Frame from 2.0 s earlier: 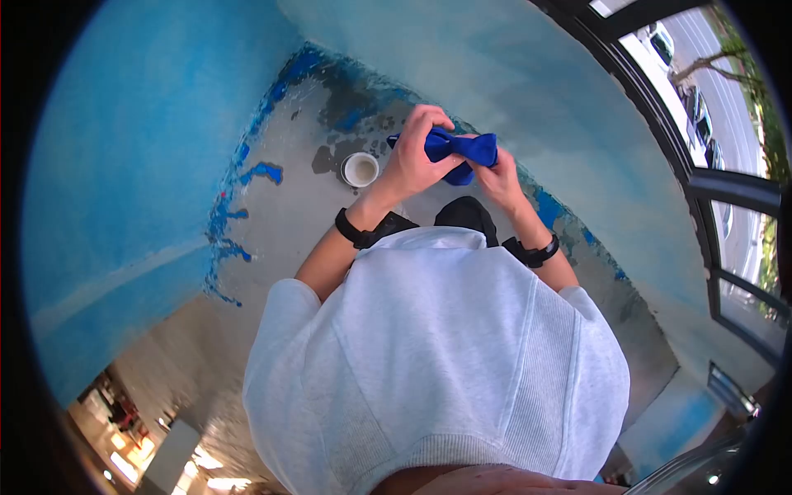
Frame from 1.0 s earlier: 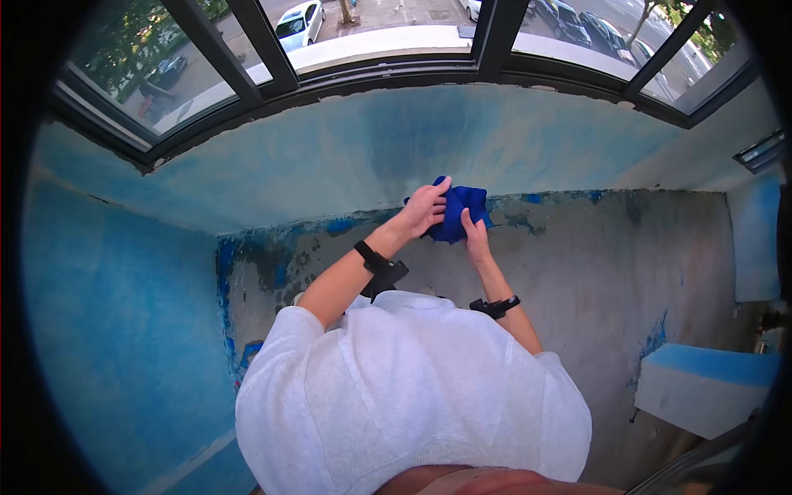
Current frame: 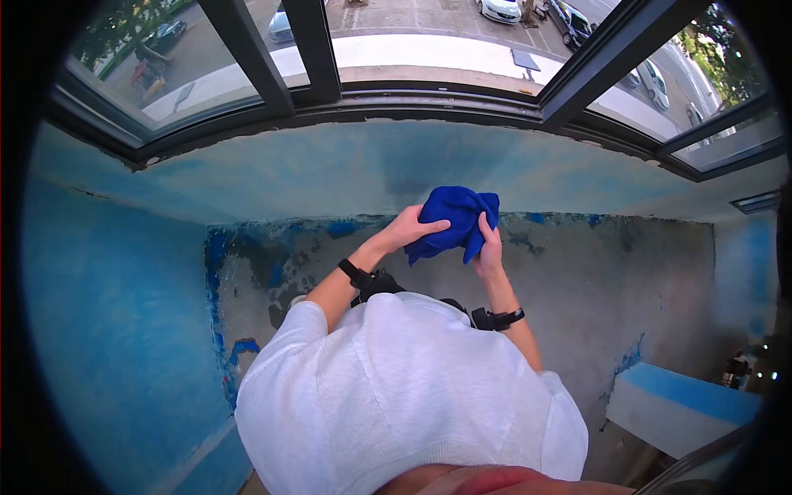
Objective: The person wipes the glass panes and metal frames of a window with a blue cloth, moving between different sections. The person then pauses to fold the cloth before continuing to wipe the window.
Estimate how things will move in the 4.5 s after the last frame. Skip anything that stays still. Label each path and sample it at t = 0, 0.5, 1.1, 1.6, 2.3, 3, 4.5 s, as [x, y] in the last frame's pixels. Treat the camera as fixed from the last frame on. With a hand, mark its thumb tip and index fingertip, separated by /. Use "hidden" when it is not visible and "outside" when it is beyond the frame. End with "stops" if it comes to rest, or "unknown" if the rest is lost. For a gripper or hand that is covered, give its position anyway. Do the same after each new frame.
blue cloth: [455, 220] [498, 234] [497, 203] [389, 147] [461, 133] [446, 38] outside
sliding window pane with dark metal frame: [204, 59] [204, 59] [204, 59] [195, 43] [312, 10] outside outside
left hand: [447, 225]/[447, 214] [499, 244]/[501, 223] [474, 193]/[460, 177] [342, 58]/[301, 50] [466, 79]/[428, 46] [428, 32]/[422, 8] outside
right hand: [484, 216]/[470, 207] [505, 233]/[505, 219] [512, 181]/[511, 185] [397, 125]/[408, 128] [458, 110]/[466, 114] [471, 62]/[485, 46] outside

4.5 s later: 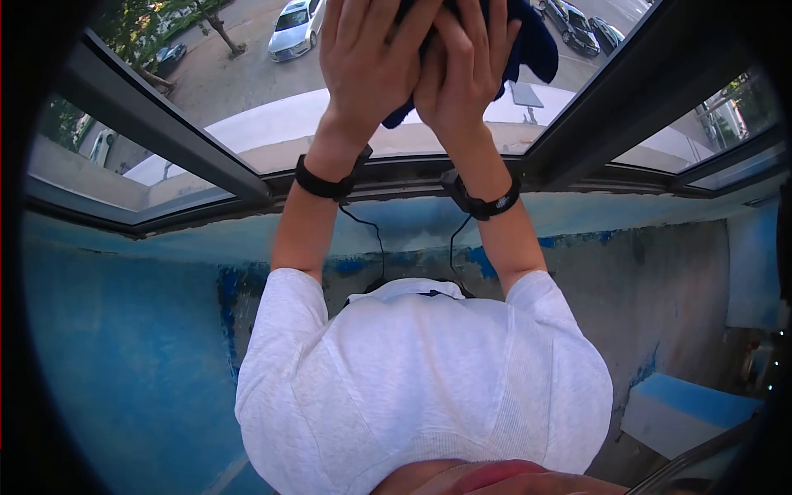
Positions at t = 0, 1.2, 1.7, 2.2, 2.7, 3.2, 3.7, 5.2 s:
blue cloth: [464, 37] [349, 65] [555, 75] [300, 85] [347, 69] [518, 106] [368, 41] [437, 31]
left hand: [425, 23]/outside [365, 99]/[316, 69] [560, 111]/[561, 83] [304, 120]/[286, 96] [365, 99]/[332, 70] [513, 133]/[523, 110] [360, 79]/[333, 44] [443, 69]/[428, 31]
right hand: [435, 40]/[430, 11] [338, 126]/[339, 89] [551, 122]/[561, 91] [273, 144]/[282, 109] [334, 129]/[340, 91] [497, 148]/[525, 115] [321, 109]/[342, 56] [397, 105]/[439, 43]

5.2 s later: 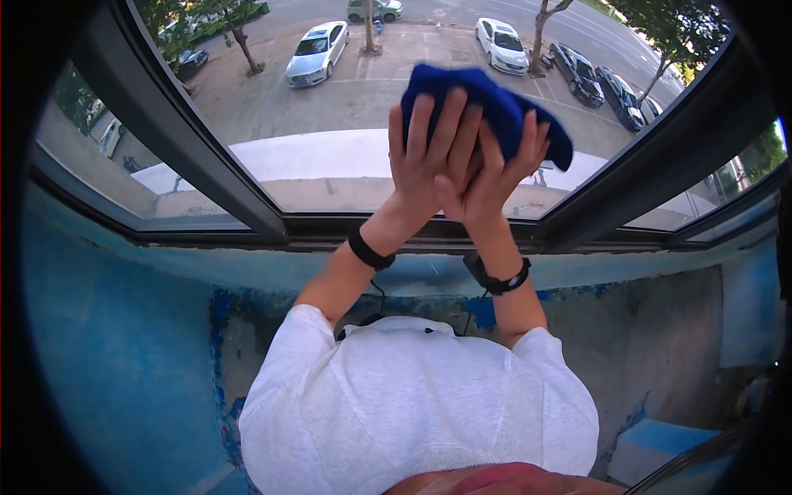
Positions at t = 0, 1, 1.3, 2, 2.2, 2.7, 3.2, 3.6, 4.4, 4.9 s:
blue cloth: [483, 109] [418, 83] [407, 195] [424, 191] [433, 118] [454, 174] [557, 68] [250, 92] [614, 155] [551, 144]
left hand: [481, 144]/[474, 107] [424, 119]/[406, 77] [404, 215]/[395, 195] [416, 204]/[415, 182] [423, 152]/[427, 117] [450, 198]/[458, 174] [556, 114]/[588, 83] [315, 108]/[260, 67] [613, 181]/[621, 159] [549, 174]/[559, 155]
right hand: [439, 178]/[484, 123] [377, 160]/[422, 102] [382, 227]/[401, 201] [393, 221]/[418, 191] [392, 175]/[436, 134] [420, 219]/[459, 179] [528, 127]/[595, 91] [222, 162]/[221, 104] [595, 191]/[634, 174] [509, 194]/[562, 157]

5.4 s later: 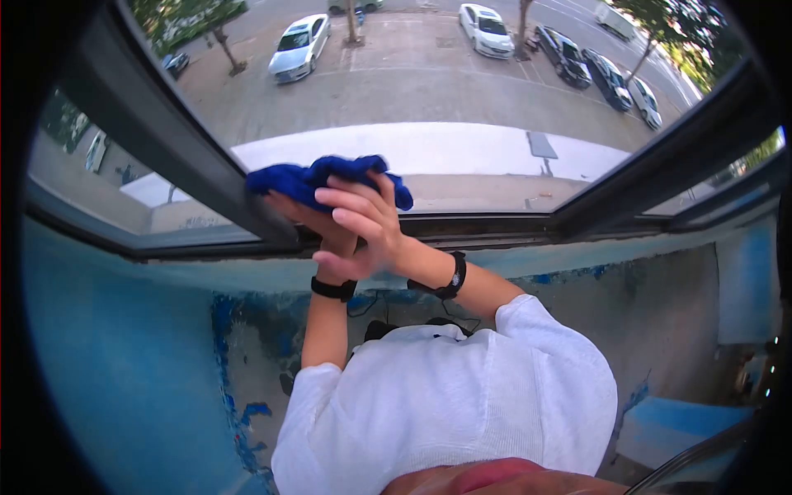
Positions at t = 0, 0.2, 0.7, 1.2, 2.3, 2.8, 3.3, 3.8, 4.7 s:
blue cloth: [327, 182] [334, 198] [361, 211] [360, 234] [427, 296] [613, 366] [629, 346] [637, 293] [731, 203]
sliding window pane with dark metal frame: [415, 80] [415, 80] [450, 94] [450, 78] [738, 198] stops
left hand: [343, 187]/[294, 179] [351, 209]/[291, 192] [347, 211]/[323, 211] [350, 232]/[320, 239] [429, 282]/[420, 254] [612, 345]/[613, 343] [632, 338]/[628, 326] [638, 289]/[639, 281] [726, 207]/[733, 197]
right hand: [318, 255]/[332, 216] [446, 226]/[492, 208] [591, 184]/[635, 182] [539, 187]/[609, 178] [445, 287]/[445, 248] [628, 366]/[627, 354] [640, 341]/[640, 332] [635, 301]/[636, 291] [724, 198]/[741, 195]

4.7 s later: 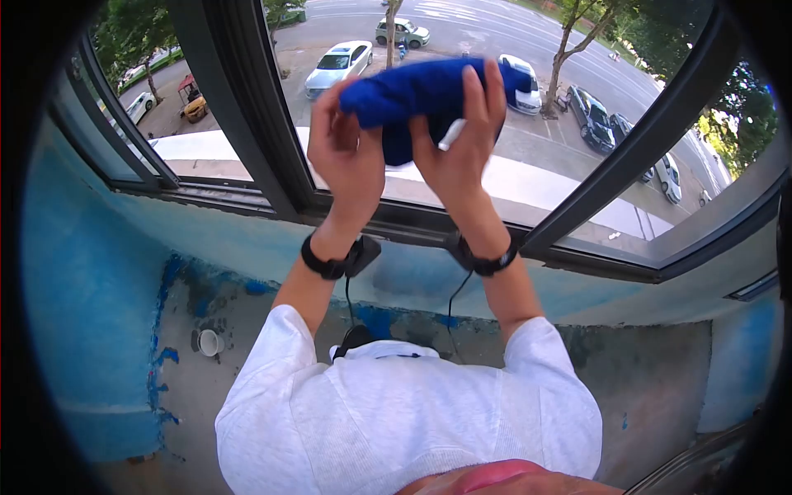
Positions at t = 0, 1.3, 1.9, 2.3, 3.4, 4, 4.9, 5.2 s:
blue cloth: [428, 99] [551, 129] [397, 87] [354, 156] [488, 159] [428, 163] [419, 183] [486, 166]
left hand: [380, 107]/[346, 73] [533, 143]/[534, 132] [384, 105]/[367, 82] [346, 172]/[325, 148] [478, 179]/[474, 148] [417, 181]/[416, 166] [412, 201]/[408, 178] [488, 186]/[495, 156]
right hand: [429, 104]/[465, 69] [540, 149]/[573, 128] [389, 96]/[413, 79] [338, 164]/[350, 152] [491, 168]/[506, 165] [424, 167]/[433, 158] [410, 186]/[418, 176] [497, 175]/[515, 164]

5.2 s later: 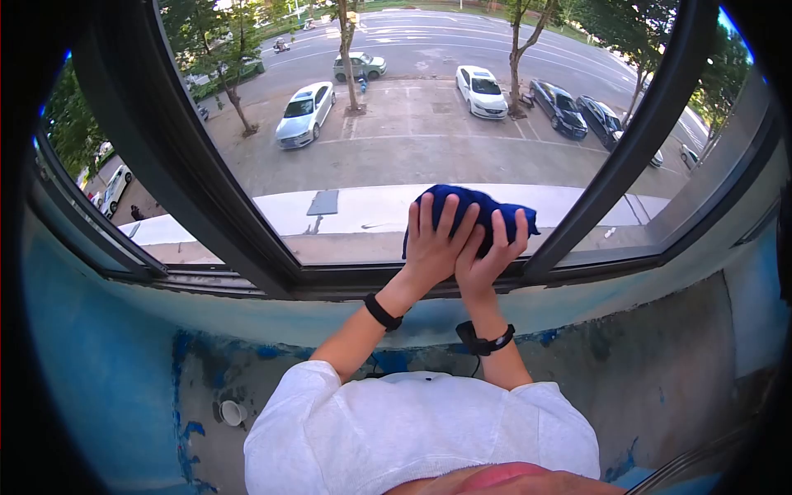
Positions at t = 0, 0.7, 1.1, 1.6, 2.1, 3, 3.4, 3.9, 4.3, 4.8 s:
blue cloth: [468, 218] [365, 195] [306, 190] [542, 184] [320, 193] [526, 195] [316, 194] [533, 184] [442, 178] [357, 242]
left hand: [474, 236]/[474, 205] [372, 216]/[352, 189] [306, 208]/[262, 188] [539, 203]/[540, 175] [305, 209]/[273, 191] [520, 214]/[528, 189] [310, 209]/[273, 191] [531, 201]/[532, 171] [424, 199]/[424, 188] [361, 254]/[322, 238]
right hand: [480, 225]/[497, 212] [359, 210]/[370, 189] [300, 216]/[294, 198] [547, 195]/[568, 182] [302, 216]/[296, 200] [517, 203]/[555, 195] [305, 214]/[300, 202] [544, 191]/[561, 180] [433, 193]/[449, 180] [349, 260]/[346, 248]

